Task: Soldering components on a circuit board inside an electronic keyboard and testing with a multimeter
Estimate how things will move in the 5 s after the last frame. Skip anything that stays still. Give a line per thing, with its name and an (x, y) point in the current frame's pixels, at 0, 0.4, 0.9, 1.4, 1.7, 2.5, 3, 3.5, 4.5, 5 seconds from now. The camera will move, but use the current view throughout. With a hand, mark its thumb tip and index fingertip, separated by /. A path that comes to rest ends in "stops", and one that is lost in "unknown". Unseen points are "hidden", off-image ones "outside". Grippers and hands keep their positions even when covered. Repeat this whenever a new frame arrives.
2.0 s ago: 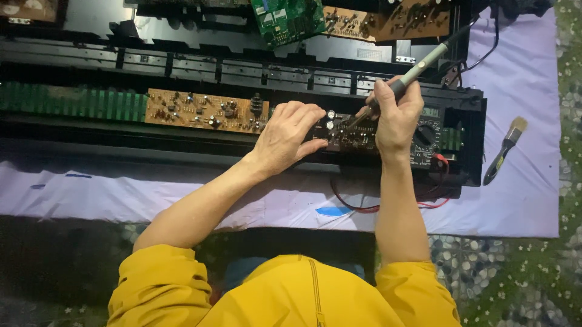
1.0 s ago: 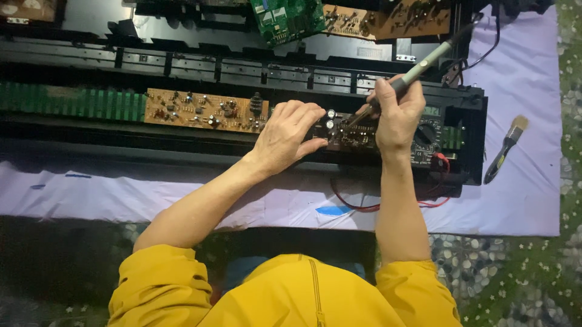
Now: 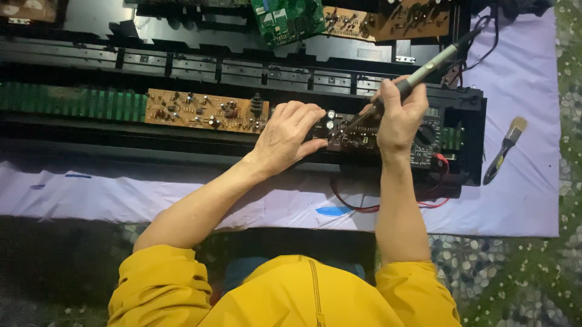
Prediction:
right hand: (388, 78)/(391, 81) (398, 78)/(401, 80) (400, 75)/(403, 79) (393, 77)/(397, 79) (393, 77)/(395, 80) (386, 77)/(392, 79) (396, 77)/(399, 79) stops

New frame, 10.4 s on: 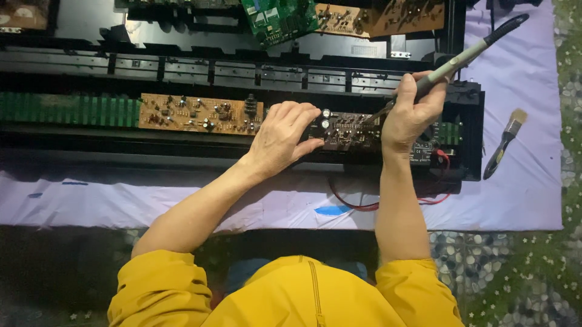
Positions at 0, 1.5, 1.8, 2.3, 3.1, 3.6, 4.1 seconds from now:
soldering iron with pale green handle: (434, 77) (420, 73) stops
right hand: (411, 72)/(413, 74) (395, 73)/(399, 74) (397, 72)/(400, 73) (394, 73)/(397, 74) stops

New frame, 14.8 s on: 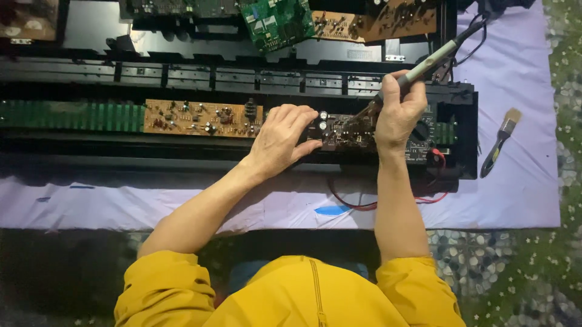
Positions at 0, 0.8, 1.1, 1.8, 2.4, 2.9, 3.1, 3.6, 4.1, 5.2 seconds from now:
soldering iron with pale green handle: (411, 75) (413, 75) (412, 76) (413, 79) (410, 79) (413, 78) (412, 81) (415, 83) (415, 82) (430, 83)
right hand: (386, 76)/(388, 78) (389, 76)/(391, 78) (386, 77)/(391, 79) (387, 79)/(392, 83) (387, 80)/(391, 82) (388, 79)/(392, 79) (389, 81)/(392, 82) (393, 82)/(395, 83) (392, 83)/(394, 83) (408, 80)/(407, 81)

